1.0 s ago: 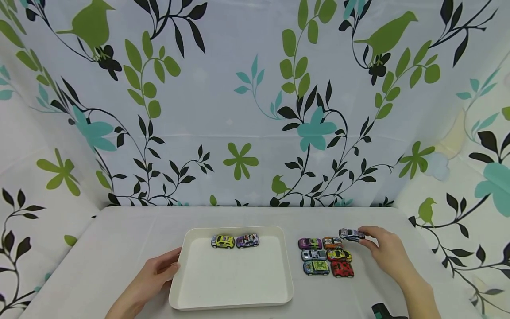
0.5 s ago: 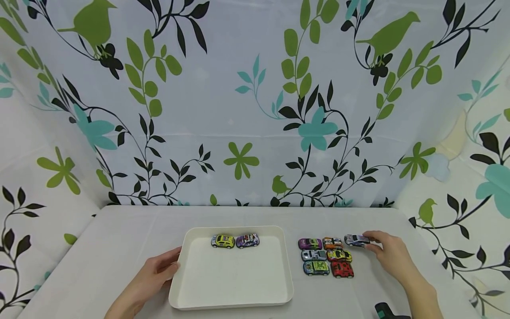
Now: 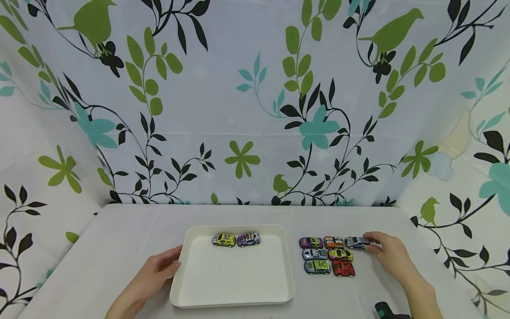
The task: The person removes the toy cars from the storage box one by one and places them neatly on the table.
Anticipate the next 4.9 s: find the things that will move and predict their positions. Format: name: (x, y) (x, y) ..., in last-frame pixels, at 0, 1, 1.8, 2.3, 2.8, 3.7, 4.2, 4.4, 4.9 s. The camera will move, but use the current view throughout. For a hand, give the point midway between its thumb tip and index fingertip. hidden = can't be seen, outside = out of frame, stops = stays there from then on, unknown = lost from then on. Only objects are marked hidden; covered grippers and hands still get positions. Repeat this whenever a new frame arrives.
right hand: (360, 241) (360, 242) (350, 237) (329, 234) (286, 229) (251, 235) (250, 237) stops

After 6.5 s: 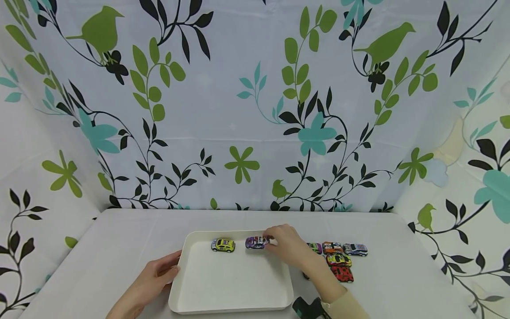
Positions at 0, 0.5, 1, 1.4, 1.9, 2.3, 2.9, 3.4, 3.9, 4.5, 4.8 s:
purple and white toy car: (257, 243) (268, 240) (282, 241) (297, 244) (311, 248) (324, 250) (344, 254) (356, 254) (365, 259) (362, 263) (362, 263)
right hand: (259, 242) (270, 240) (285, 241) (299, 243) (315, 247) (326, 249) (347, 253) (359, 255) (369, 260) (365, 262) (365, 261)

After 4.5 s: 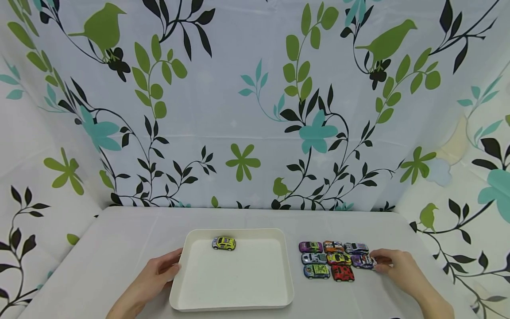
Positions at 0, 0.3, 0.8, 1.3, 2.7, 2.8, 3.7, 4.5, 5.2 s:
right hand: (367, 261) (366, 260) (369, 259) (358, 253) (266, 236) (260, 236) (229, 239) (227, 246) (228, 248)

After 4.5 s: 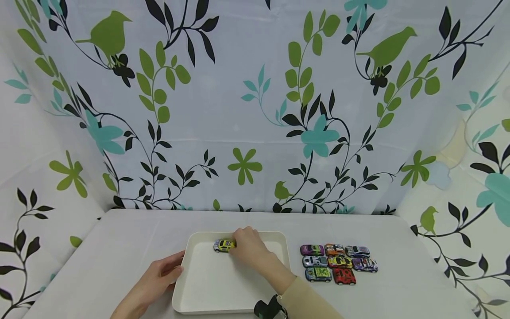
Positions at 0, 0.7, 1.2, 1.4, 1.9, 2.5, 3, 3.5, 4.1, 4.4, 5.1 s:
yellow and silver toy car: (226, 245) (227, 247) (233, 250) (236, 249) (246, 252) (265, 253) (279, 252) (301, 255) (340, 263) (358, 269) (370, 279)
right hand: (229, 249) (230, 251) (236, 253) (238, 252) (248, 253) (267, 254) (282, 253) (302, 256) (342, 265) (360, 271) (374, 282)

